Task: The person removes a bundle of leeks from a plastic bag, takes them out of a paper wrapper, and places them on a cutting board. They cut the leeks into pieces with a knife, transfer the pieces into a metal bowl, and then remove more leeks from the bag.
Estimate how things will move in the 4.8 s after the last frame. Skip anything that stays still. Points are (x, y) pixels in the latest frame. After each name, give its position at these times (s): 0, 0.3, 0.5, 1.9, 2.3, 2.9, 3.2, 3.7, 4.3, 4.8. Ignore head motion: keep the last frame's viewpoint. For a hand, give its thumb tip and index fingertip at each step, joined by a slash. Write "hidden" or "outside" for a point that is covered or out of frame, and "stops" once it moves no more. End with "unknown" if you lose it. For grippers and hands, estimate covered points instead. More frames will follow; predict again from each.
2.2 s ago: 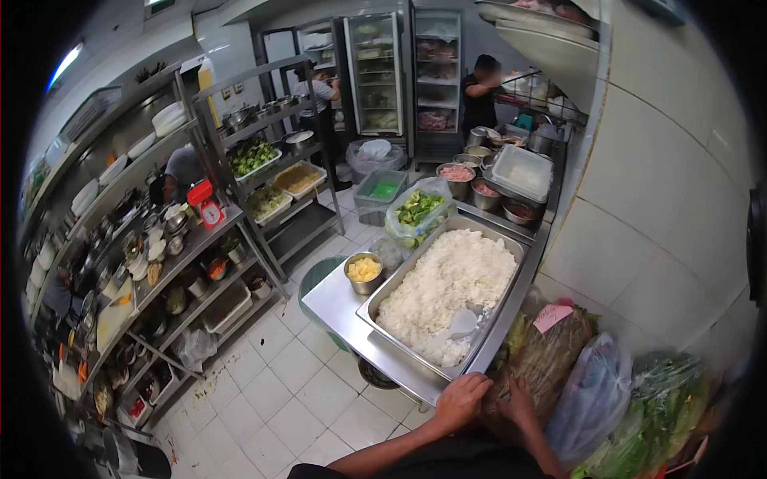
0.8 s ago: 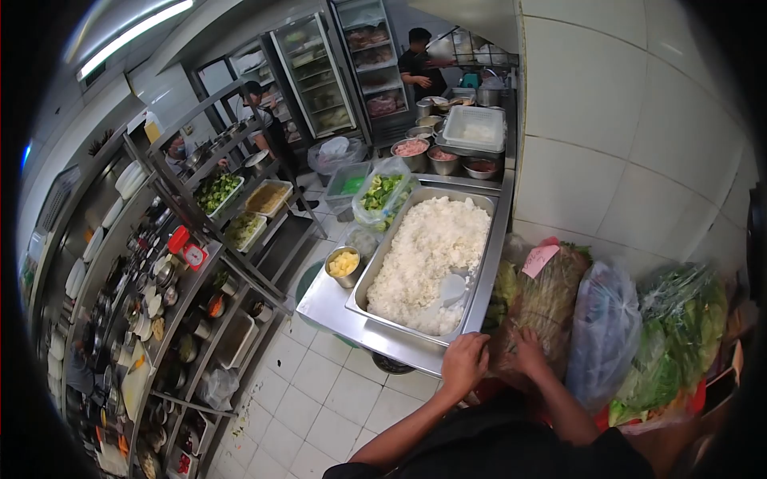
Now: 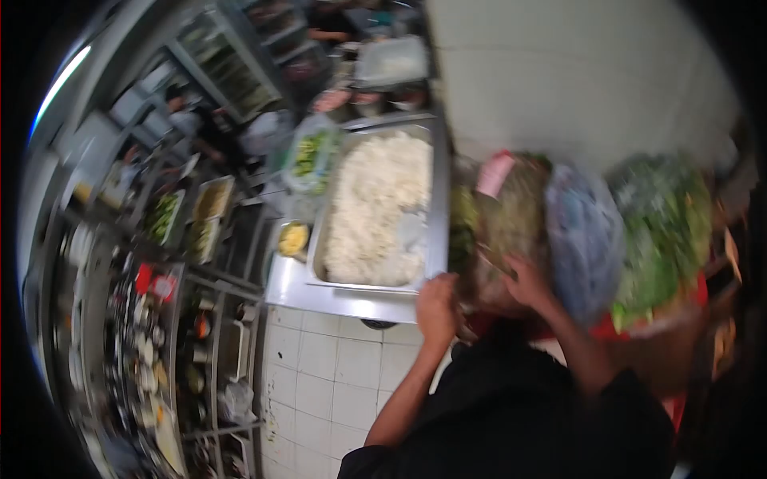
translucent white plastic bag: (584, 242) (594, 236) (604, 238) (606, 237) (606, 236) (613, 259) (612, 274) (597, 279) (634, 247) (615, 257)
left hand: (450, 296)/(454, 276) (451, 293)/(461, 278) (454, 289)/(457, 274) (584, 253)/(573, 249) (577, 233)/(578, 216) (576, 259)/(577, 256) (570, 300)/(568, 297) (571, 308)/(567, 301) (656, 257)/(657, 261) (665, 257)/(665, 257)
right hand: (503, 279)/(505, 257) (577, 287)/(584, 271) (609, 289)/(621, 273) (615, 247)/(620, 232) (612, 262)/(612, 255) (618, 312)/(618, 312) (626, 332)/(624, 332) (628, 309)/(620, 312) (645, 280)/(627, 287) (675, 256)/(662, 258)

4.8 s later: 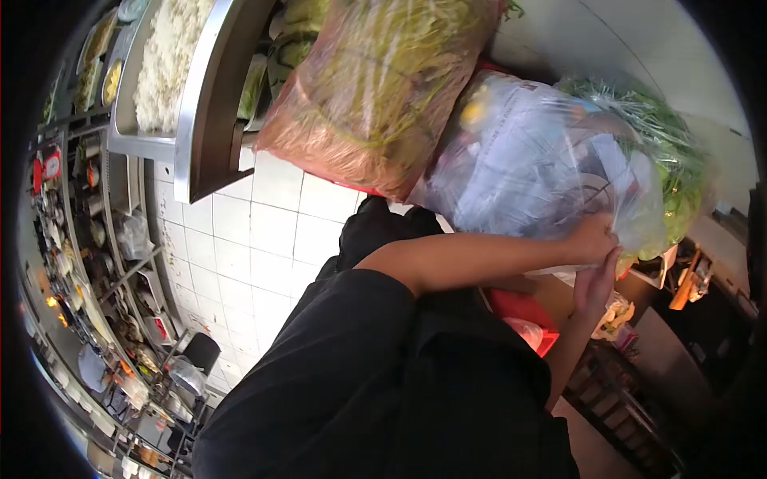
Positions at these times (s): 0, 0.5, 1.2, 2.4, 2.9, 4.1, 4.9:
translucent white plastic bag: (542, 168) (547, 175) (544, 128) (541, 119) (526, 109) (525, 129) (560, 173)
left hand: (610, 237)/(609, 234) (477, 236)/(464, 193) (459, 134)/(469, 151) (503, 87)/(491, 79) (516, 181)/(521, 152) (540, 231)/(539, 224) (571, 135)/(579, 120)
right hand: (622, 250)/(605, 228) (591, 244)/(597, 232) (558, 166)/(560, 143) (602, 148)/(599, 143) (543, 181)/(547, 179) (560, 201)/(565, 201) (639, 155)/(636, 154)

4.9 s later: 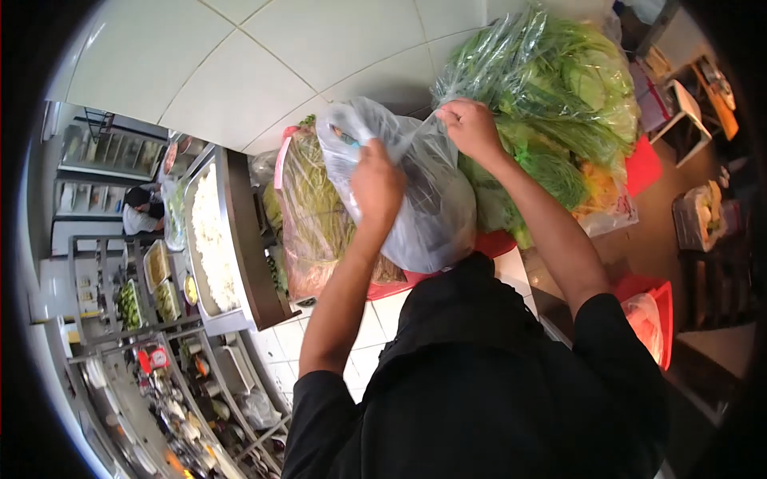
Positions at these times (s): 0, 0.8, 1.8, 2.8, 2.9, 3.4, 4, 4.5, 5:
translucent white plastic bag: (405, 189) (389, 184) (378, 196) (381, 189) (381, 189) (379, 189) (383, 187) (380, 192) (379, 197)
left hand: (389, 165)/(379, 155) (345, 157)/(332, 133) (282, 172)/(275, 164) (354, 187)/(342, 177) (356, 196)/(349, 185) (362, 173)/(353, 166) (367, 199)/(363, 184) (372, 260)/(371, 256) (396, 288)/(392, 269)
right hand: (440, 112)/(442, 112) (420, 197)/(416, 175) (472, 249)/(463, 243) (408, 217)/(412, 173) (407, 217)/(411, 173) (405, 217)/(411, 173) (349, 226)/(353, 223) (399, 269)/(406, 268) (380, 254)/(381, 235)

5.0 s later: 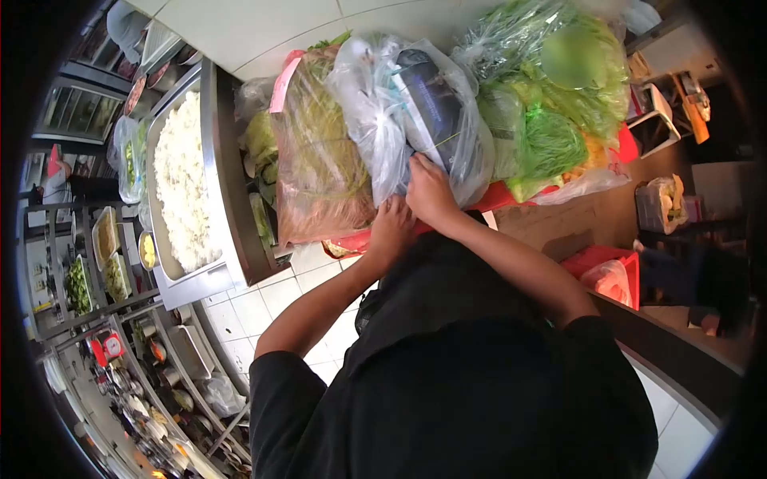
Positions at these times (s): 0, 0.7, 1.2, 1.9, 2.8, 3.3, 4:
translucent white plastic bag: (411, 122) (408, 126) (410, 123) (409, 115) (400, 116) (395, 131) (391, 123)
printed paper wrapper: hidden hidden hidden hidden (416, 156) (450, 131) (521, 146)
left hand: (417, 227)/(412, 205) (401, 230)/(399, 212) (395, 172)/(389, 168) (402, 149)/(404, 152) (412, 216)/(405, 190) (422, 208)/(419, 188) (393, 135)/(396, 133)
right hand: (411, 182)/(412, 162) (398, 189)/(414, 155) (394, 188)/(409, 154) (400, 155)/(417, 141) (379, 129)/(399, 118) (455, 122)/(454, 125) (576, 205)/(544, 162)

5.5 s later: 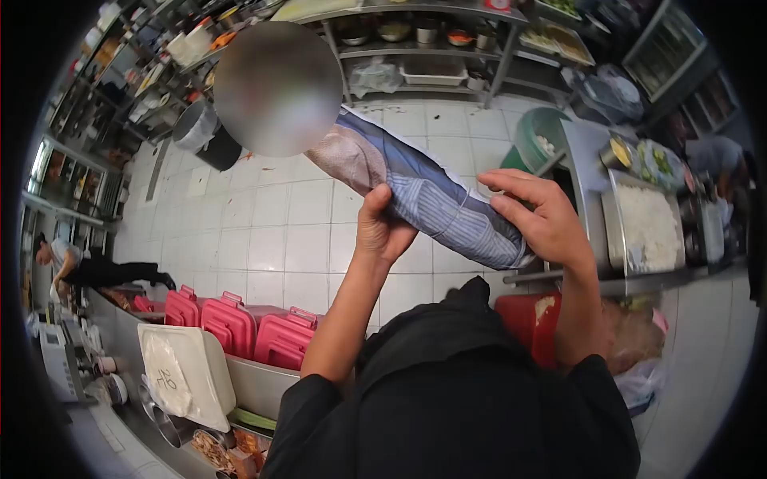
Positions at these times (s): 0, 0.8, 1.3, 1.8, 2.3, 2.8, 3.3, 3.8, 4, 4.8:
printed paper wrapper: (413, 192) (237, 124) (221, 59) (197, 42) (193, 40) (192, 36) (181, 63) (191, 51) (197, 48) (202, 41)
bundle of green leeks: hidden (227, 125) (217, 60) (198, 52) (193, 46) (190, 47) hidden hidden hidden (200, 41)
perforated metal bowl: hidden (268, 5) (268, 5) (268, 5) (268, 5) (268, 5) (268, 5) (265, 3) (272, 6) outside
left hand: (385, 187)/(413, 159) (232, 133)/(243, 128) (217, 70)/(227, 64) (188, 56)/(193, 50) (181, 49)/(188, 44) (179, 49)/(182, 48) (167, 67)/(168, 67) (180, 53)/(184, 53) (184, 51)/(189, 50) (189, 43)/(193, 42)
right hand: (499, 204)/(485, 181) (274, 106)/(274, 105) (258, 36)/(255, 35) (231, 21)/(228, 19) (227, 24)/(225, 24) (232, 10)/(231, 11) (239, 22)/(239, 24) (244, 11)/(243, 4) (260, 14)/(258, 9) outside

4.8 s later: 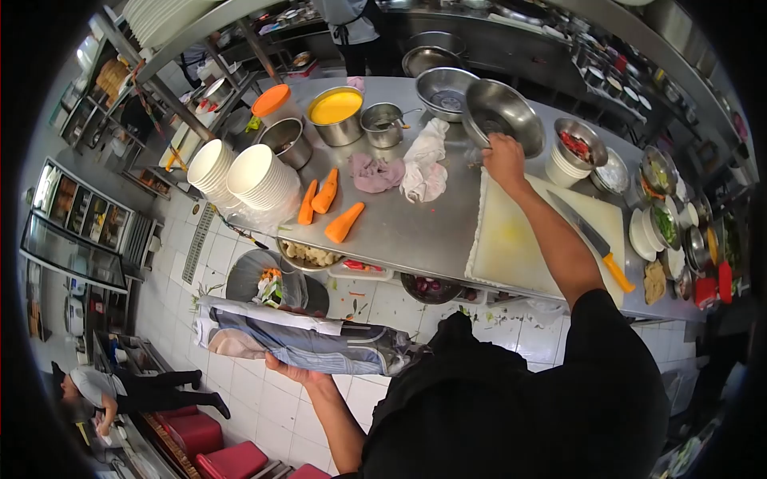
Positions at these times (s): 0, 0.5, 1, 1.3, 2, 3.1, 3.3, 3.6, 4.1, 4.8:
printed paper wrapper: (306, 339) (311, 329) (356, 262) (394, 248) (407, 213) (422, 209) (422, 210) (425, 209) (417, 210) (419, 204)
bundle of green leeks: (300, 338) (302, 327) (348, 258) (390, 244) (399, 213) (415, 210) (419, 211) (424, 213) (428, 212) (406, 227)
left hand: (268, 357)/(270, 310) (275, 347)/(284, 308) (333, 272)/(348, 240) (375, 257)/(394, 229) (405, 210)/(415, 194) (408, 203)/(420, 197) (411, 208)/(421, 203) (415, 211)/(416, 205) (415, 231)/(384, 221) (401, 274)/(384, 263)
right hand: (487, 152)/(490, 147) (499, 158)/(500, 151) (407, 312)/(380, 255) (434, 287)/(434, 254) (436, 209)/(444, 207) (458, 176)/(453, 167) (461, 174)/(452, 165) (463, 160)/(452, 155) (474, 144)/(472, 143) (447, 244)/(457, 204)

